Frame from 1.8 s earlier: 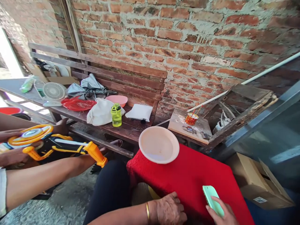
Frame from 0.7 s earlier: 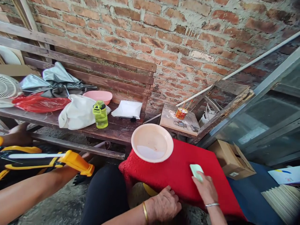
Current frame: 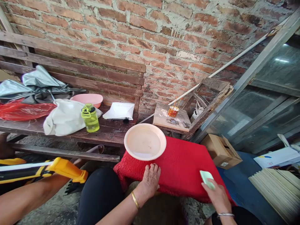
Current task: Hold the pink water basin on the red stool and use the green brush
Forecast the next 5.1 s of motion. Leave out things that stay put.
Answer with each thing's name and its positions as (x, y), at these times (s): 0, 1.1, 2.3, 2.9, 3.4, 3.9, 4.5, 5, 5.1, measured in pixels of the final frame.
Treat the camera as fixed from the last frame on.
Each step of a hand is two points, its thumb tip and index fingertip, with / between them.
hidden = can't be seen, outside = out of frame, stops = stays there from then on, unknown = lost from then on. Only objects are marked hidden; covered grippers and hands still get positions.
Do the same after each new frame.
green scrub brush: (208, 180) (204, 181) (203, 179) (200, 161) (192, 165) (224, 178) (211, 173) (222, 171) (222, 169)
left hand: (161, 185)/(160, 168) (162, 189)/(160, 165) (170, 185)/(166, 166) (163, 177)/(163, 164) (160, 170)/(161, 164) (157, 168)/(160, 163) (157, 168)/(160, 163) (159, 168)/(161, 163) (160, 169)/(161, 163)
right hand: (203, 182)/(205, 179) (200, 184)/(203, 181) (199, 182)/(200, 177) (200, 166)/(199, 162) (192, 170)/(191, 165) (222, 180)/(222, 179) (211, 178)/(209, 175) (220, 171)/(221, 172) (218, 169)/(219, 170)

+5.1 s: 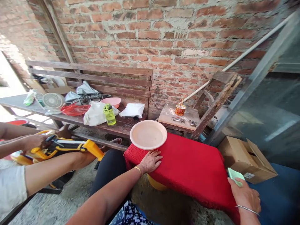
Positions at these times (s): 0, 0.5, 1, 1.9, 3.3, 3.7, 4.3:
green scrub brush: (236, 177) (170, 152) (178, 148) (175, 138) (228, 158) (214, 152) (194, 144)
right hand: (229, 174)/(234, 178) (169, 157)/(170, 153) (177, 152)/(179, 150) (175, 142)/(176, 140) (226, 155)/(226, 159) unknown

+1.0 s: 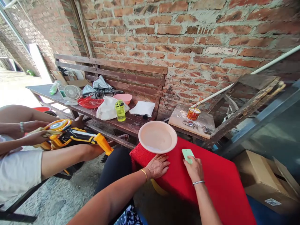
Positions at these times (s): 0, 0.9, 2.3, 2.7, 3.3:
green scrub brush: (188, 156) (185, 144) (247, 177) (231, 168) (207, 155)
right hand: (186, 160)/(188, 157) (185, 148)/(185, 145) (245, 173)/(244, 178) unknown

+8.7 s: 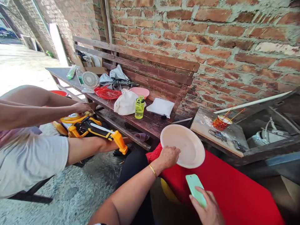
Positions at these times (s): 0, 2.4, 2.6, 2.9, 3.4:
green scrub brush: (196, 189) outside (215, 213) (184, 183) (225, 206)
right hand: (194, 195)/(195, 189) outside unknown

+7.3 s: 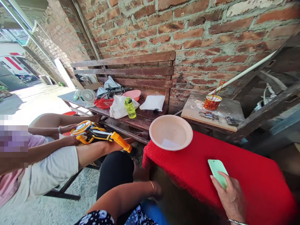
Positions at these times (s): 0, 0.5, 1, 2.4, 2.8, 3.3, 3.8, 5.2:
green scrub brush: (219, 173) (218, 171) (216, 173) (239, 172) (197, 135) (251, 153) outside hidden
right hand: (213, 177)/(217, 171) (215, 174)/(218, 170) (217, 180)/(217, 174) (233, 173)/(237, 172) (194, 139)/(196, 136) (247, 155)/(251, 154) outside unknown

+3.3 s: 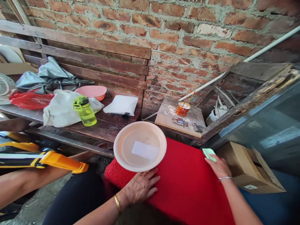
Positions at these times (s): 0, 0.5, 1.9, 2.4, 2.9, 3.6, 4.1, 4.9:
green scrub brush: (210, 155) (249, 197) hidden hidden (241, 189) (219, 186) (227, 199) outside
left hand: (156, 190)/(160, 178) (153, 184)/(158, 176) (151, 181)/(156, 174) stops
right hand: (207, 157)/(209, 155) (248, 190)/(246, 192) unknown

